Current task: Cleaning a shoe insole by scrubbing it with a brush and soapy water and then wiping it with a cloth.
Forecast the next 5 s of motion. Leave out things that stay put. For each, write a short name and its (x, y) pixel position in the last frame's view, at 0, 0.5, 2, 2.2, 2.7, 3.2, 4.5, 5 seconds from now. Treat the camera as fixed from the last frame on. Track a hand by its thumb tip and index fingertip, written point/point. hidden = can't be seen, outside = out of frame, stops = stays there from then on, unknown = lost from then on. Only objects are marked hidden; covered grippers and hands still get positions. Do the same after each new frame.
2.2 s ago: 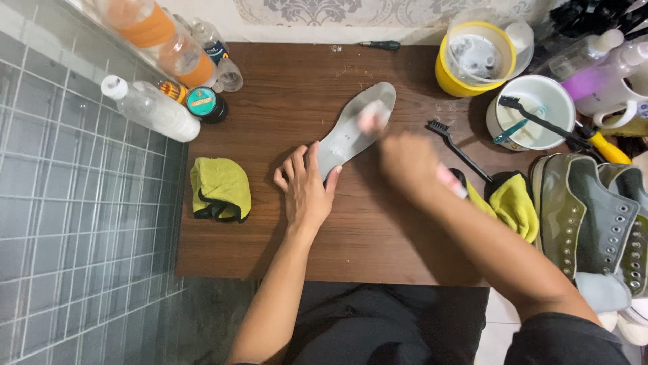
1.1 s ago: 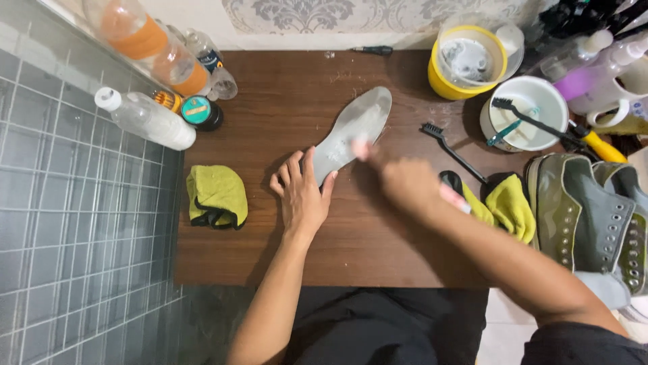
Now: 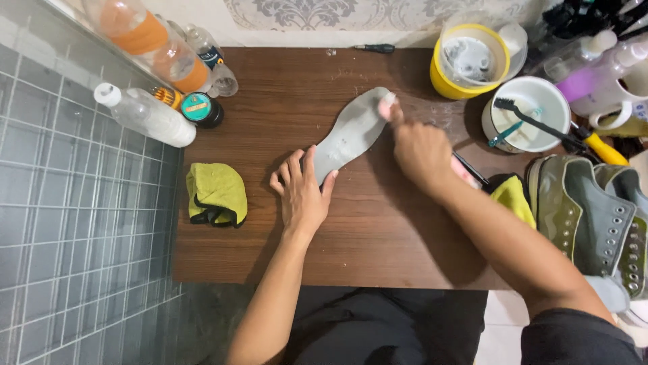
pink scrubbing brush: (429, 146) (399, 177) (415, 148) (397, 172) (427, 140) (406, 169) (403, 167) (392, 181)
right hand: (405, 133)/(398, 111) (368, 174)/(370, 177) (389, 140)/(379, 116) (371, 168)/(354, 148) (403, 126)/(394, 104) (377, 165)/(377, 166) (378, 163)/(382, 163) (360, 175)/(357, 172)

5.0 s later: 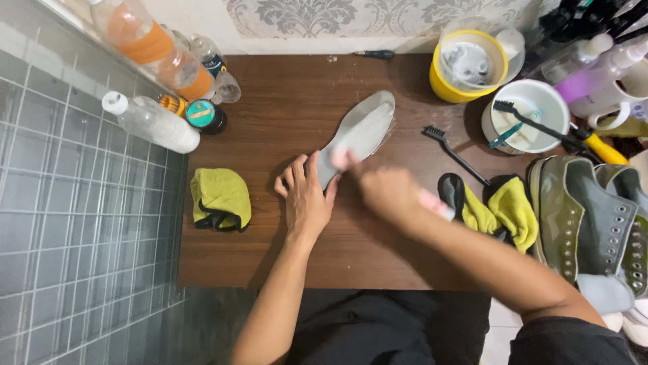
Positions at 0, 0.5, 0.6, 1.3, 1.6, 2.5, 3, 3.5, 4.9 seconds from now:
pink scrubbing brush: (396, 184) (420, 153) (428, 149) (525, 66) (532, 65) (538, 63) (421, 131) (389, 165) (406, 133)
right hand: (364, 178)/(360, 175) (397, 141)/(388, 119) (401, 139)/(392, 114) (486, 59)/(492, 53) (501, 58)/(501, 56) (499, 62)/(500, 54) (394, 124)/(398, 129) (362, 161)/(349, 141) (385, 121)/(384, 121)

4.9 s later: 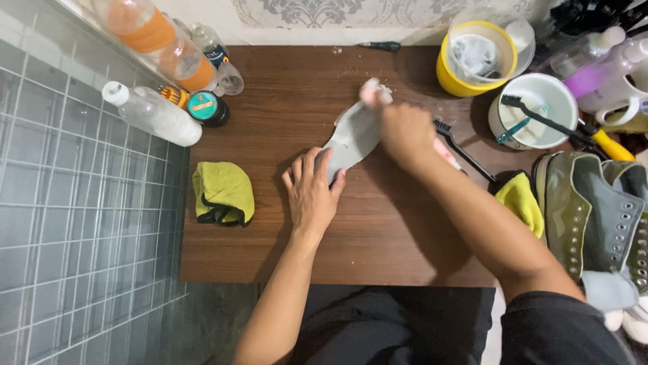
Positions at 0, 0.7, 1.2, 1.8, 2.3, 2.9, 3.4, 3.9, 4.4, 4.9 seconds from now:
pink scrubbing brush: (413, 129) (435, 135) (405, 178) (409, 175) (431, 129) (414, 140) (397, 149) (403, 149) (421, 132) (391, 168)
left hand: (342, 172)/(330, 151) (344, 173)/(331, 151) (343, 174)/(331, 153) (343, 172)/(331, 152) (344, 173)/(330, 152) (342, 171)/(330, 151) (344, 171)/(323, 145) stops
right hand: (391, 117)/(390, 116) (410, 122)/(399, 101) (382, 174)/(362, 153) (379, 175)/(383, 179) (409, 119)/(401, 101) (393, 137)/(392, 127) (375, 142)/(375, 136) (383, 141)/(384, 139) (401, 117)/(398, 99) (362, 161)/(349, 142)

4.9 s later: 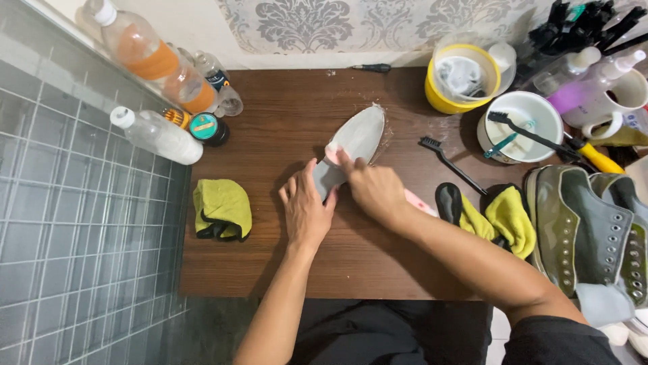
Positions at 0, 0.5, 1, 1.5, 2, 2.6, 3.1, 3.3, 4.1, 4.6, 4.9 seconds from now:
pink scrubbing brush: (384, 182) (408, 144) (385, 173) (413, 169) (416, 175) (424, 157) (384, 173) (411, 140) (397, 148) (382, 167) (379, 187)
right hand: (355, 176)/(343, 157) (385, 134)/(376, 115) (359, 168)/(355, 160) (392, 166)/(393, 165) (391, 166)/(383, 147) (400, 143)/(391, 121) (362, 166)/(363, 165) (391, 132)/(388, 115) (379, 144)/(376, 141) (357, 162)/(358, 166) (352, 182)/(335, 160)

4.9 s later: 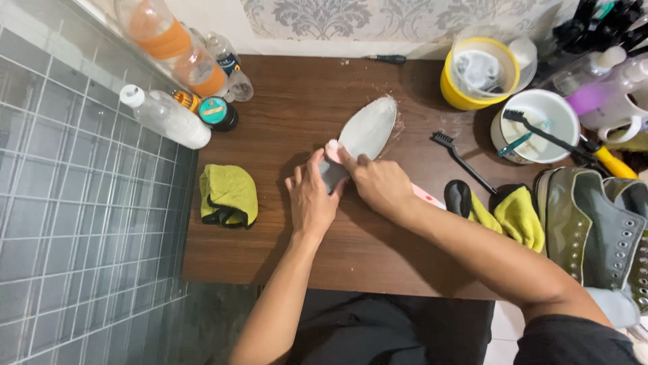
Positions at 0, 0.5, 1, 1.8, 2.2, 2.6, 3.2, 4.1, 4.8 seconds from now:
pink scrubbing brush: (387, 179) (426, 157) (423, 175) (401, 188) (405, 174) (412, 140) (388, 170) (435, 139) (543, 80)
right hand: (361, 173)/(344, 150) (402, 154)/(404, 146) (394, 163)/(386, 142) (374, 186)/(354, 161) (375, 169)/(367, 158) (391, 134)/(392, 134) (357, 165)/(345, 148) (413, 123)/(407, 103) (515, 70)/(502, 12)

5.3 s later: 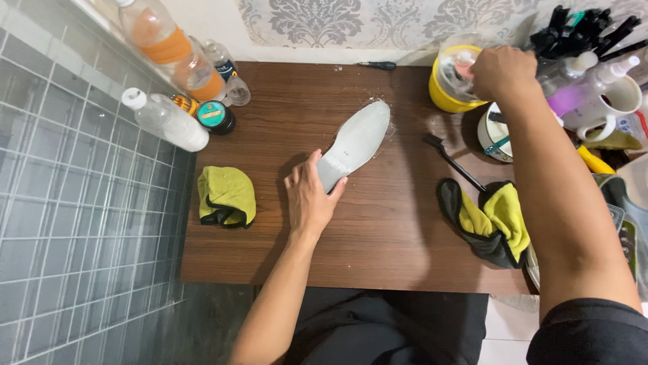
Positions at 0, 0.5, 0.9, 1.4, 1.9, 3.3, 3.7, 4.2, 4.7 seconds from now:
gray shoe insole: (350, 147) (346, 151) (345, 150) (354, 136) (344, 149) (301, 134) (321, 150) (321, 122) (302, 121)
folded lime-green cloth with black trim: (226, 196) (226, 196) (233, 209) (316, 166) (374, 89) (369, 149) (335, 130) (365, 101) (332, 195)
left hand: (346, 181)/(317, 150) (340, 182)/(315, 152) (339, 184)/(312, 154) (326, 188)/(286, 149) (335, 188)/(297, 150) (293, 173)/(293, 143) (299, 175)/(313, 150) (326, 173)/(287, 152) (317, 175)/(258, 177)
right hand: (487, 78)/(488, 71) (228, 213)/(216, 174) (247, 223)/(225, 203) (328, 189)/(311, 164) (380, 104)/(368, 85) (368, 158)/(363, 133) (346, 149)/(331, 124) (358, 126)/(358, 94) (320, 200)/(317, 177)

